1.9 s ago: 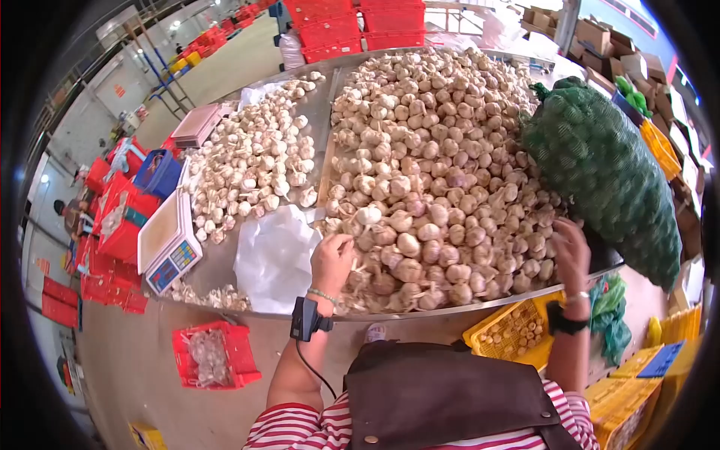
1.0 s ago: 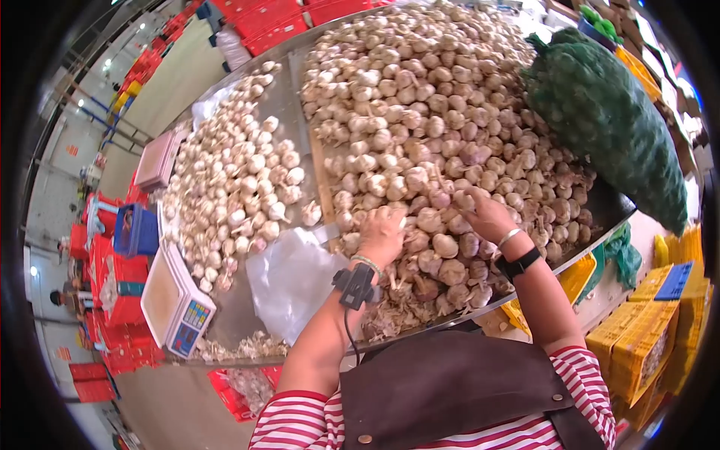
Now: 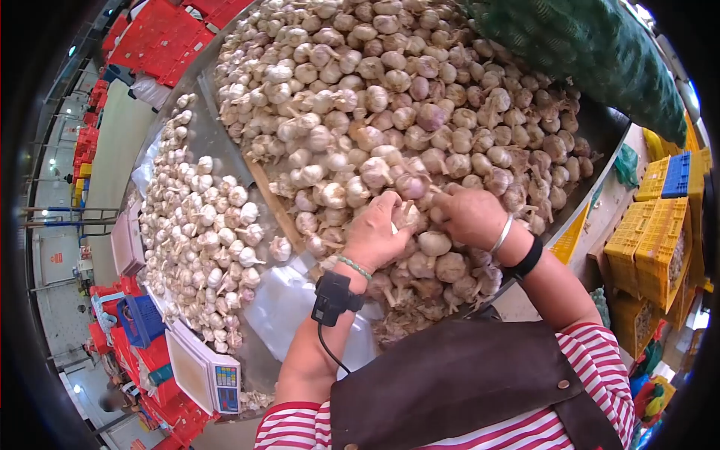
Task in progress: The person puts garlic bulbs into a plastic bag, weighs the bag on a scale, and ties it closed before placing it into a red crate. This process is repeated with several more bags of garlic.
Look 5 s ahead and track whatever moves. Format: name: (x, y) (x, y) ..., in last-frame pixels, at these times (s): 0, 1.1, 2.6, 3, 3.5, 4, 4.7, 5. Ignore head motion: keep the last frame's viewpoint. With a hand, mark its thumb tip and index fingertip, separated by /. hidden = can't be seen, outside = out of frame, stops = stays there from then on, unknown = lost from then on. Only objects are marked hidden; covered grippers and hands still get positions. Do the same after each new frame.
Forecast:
stack of white plastic bags: (287, 309) (287, 309) (287, 309) (287, 309) (287, 309) (287, 309) (287, 309) (301, 323)
white garlic bulb: (396, 223) (213, 278) hidden hidden hidden hidden hidden hidden
handful of garlic bulbs: hidden (403, 219) (302, 319) (187, 301) hidden hidden hidden hidden
pale garlic bulb: hidden hidden hidden (404, 190) (445, 191) (404, 213) (255, 261) hidden
small handful of garlic bulbs: hidden hidden hidden hidden (335, 186) (346, 215) (223, 273) (221, 339)
left hand: (409, 222)/(398, 206) (211, 276)/(199, 273) (272, 295)/(316, 287) (179, 296)/(174, 295) (363, 201)/(351, 176) (346, 224)/(349, 199) (220, 271)/(225, 261) (229, 340)/(218, 341)
right hand: (451, 220)/(447, 208) (417, 251)/(411, 234) (329, 319)/(318, 281) (413, 208)/(416, 181) (464, 180)/(443, 173) (410, 227)/(406, 197) (265, 254)/(260, 247) (298, 314)/(281, 280)

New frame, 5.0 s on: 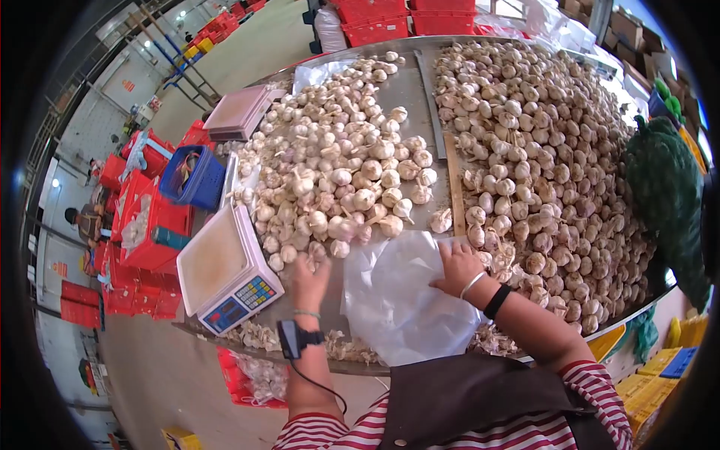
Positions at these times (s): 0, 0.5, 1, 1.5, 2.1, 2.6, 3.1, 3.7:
stack of white plastic bags: (405, 295) (448, 315) (504, 296) (505, 292) (495, 287) stops
clear plastic bag for garlic: hidden hidden hidden (562, 272) (586, 277) (421, 318) (383, 263) (367, 244)
purple garlic bulb with long stem: hidden (330, 297) (330, 297) (330, 297) (332, 304) (310, 249) (313, 239) hidden
left hand: (331, 261)/(305, 255) (409, 331)/(394, 306) (460, 333)/(453, 326) (526, 310)/(524, 282) (373, 304)/(354, 290) (338, 263)/(317, 245) (286, 233)/(284, 233) (315, 219)/(289, 210)
right hand: (435, 280)/(444, 242) (480, 317)/(474, 296) (512, 306)/(517, 279) (570, 263)/(568, 260) (597, 268)/(588, 254) (416, 304)/(419, 305) (405, 235)/(400, 233) (383, 206)/(380, 206)

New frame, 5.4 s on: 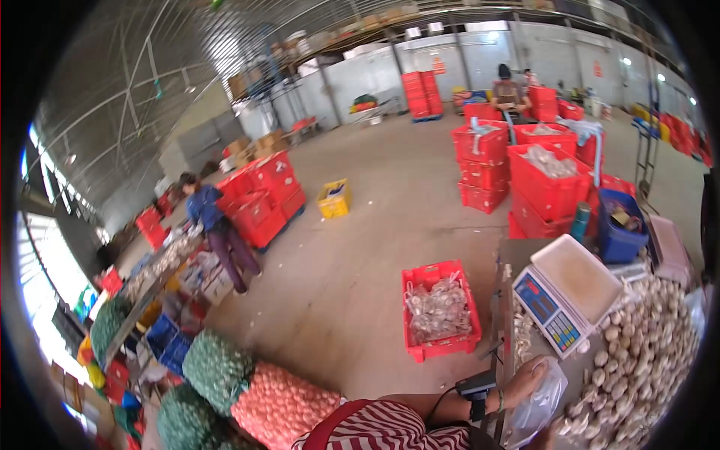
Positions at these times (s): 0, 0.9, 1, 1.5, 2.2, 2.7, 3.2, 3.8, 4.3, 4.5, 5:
clear plastic bag for garlic: (538, 399) (493, 321) (492, 305) (512, 330) (535, 367) (552, 375) (558, 371) (534, 395) (526, 423) (529, 427) (577, 414)
left hand: (545, 362)/(551, 363) (491, 312)/(496, 315) (490, 293)/(500, 294) (525, 301)/(526, 312) (558, 358)/(561, 358) (570, 364)/(572, 366) (552, 379)/(566, 367) (554, 364)/(579, 357) (543, 402)/(545, 402) (548, 393)/(543, 396) (589, 376)/(584, 375)
right hand: (549, 421)/(553, 410) (518, 320)/(523, 302) (520, 312)/(528, 291) (527, 346)/(545, 345) (537, 381)/(537, 380) (541, 402)/(546, 404) (549, 369)/(553, 380) (544, 439)/(555, 431) outside outside (598, 445)/(597, 449)

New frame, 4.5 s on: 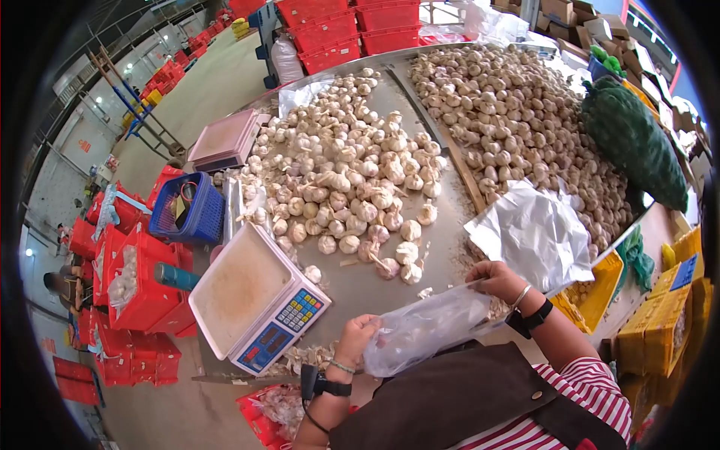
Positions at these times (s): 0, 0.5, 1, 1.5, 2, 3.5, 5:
clear plastic bag for garlic: (425, 328) (393, 266) (381, 239) (366, 271) (225, 287) (225, 303) (229, 298)
blemished white garlic bulb: hidden hidden hidden hidden hidden (215, 306) (278, 326)
left hand: (380, 321)/(383, 325) (346, 255)/(345, 261) (327, 230)/(326, 233) (279, 291)/(283, 289) (167, 313)/(171, 311) (191, 351)/(195, 355) (290, 337)/(269, 314)
right hand: (471, 287)/(469, 284) (426, 210)/(429, 209) (436, 187)/(442, 186) (406, 200)/(411, 197) (243, 238)/(247, 234) (224, 309)/(219, 305) (287, 322)/(274, 309)

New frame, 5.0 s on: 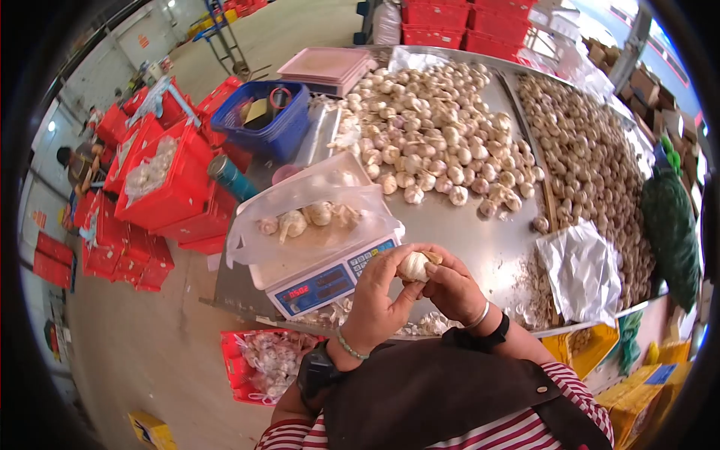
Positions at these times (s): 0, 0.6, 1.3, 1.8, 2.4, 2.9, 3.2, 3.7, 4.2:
clear plastic bag for garlic: (309, 223) (309, 223) (309, 223) (309, 223) (295, 185) (499, 274) (500, 291) (504, 292) (498, 283)
blemished white garlic bulb: (414, 267) (535, 291) hidden hidden hidden hidden hidden hidden hidden
left hand: (422, 283)/(414, 250) (527, 307)/(535, 278) (507, 289)/(505, 282) (254, 283)/(223, 286) (180, 192)/(190, 194) (468, 257)/(476, 252) (514, 272)/(518, 274) (497, 259)/(502, 273) (470, 284)/(478, 287)
right hand: (431, 265)/(409, 247) (547, 292)/(536, 280) (650, 293)/(650, 278) (407, 259)/(365, 236) (454, 140)/(447, 131) (531, 238)/(528, 207) (514, 283)/(519, 245) (537, 275)/(522, 256) (545, 255)/(537, 228)

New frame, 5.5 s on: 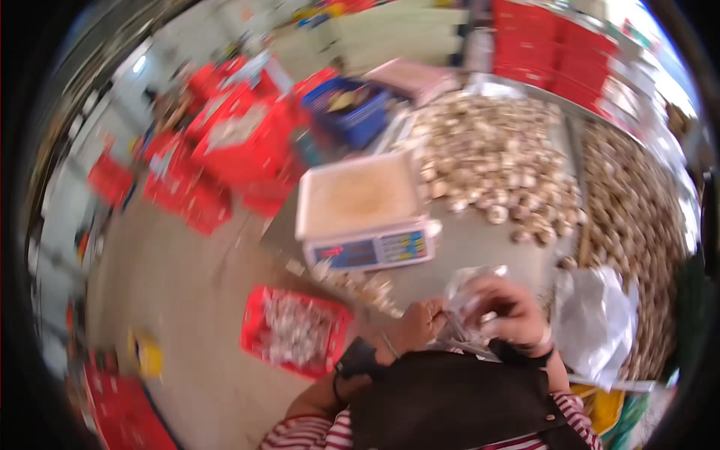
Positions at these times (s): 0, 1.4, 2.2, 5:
stack of white plastic bags: (593, 324) (593, 324) (607, 321) (566, 329)
left hand: (447, 321)/(450, 307) (386, 247)/(385, 252) (577, 297)/(576, 292) (559, 350)/(574, 334)
right hand: (479, 320)/(469, 281) (496, 258)/(495, 247) (609, 335)/(610, 333) (658, 354)/(660, 352)

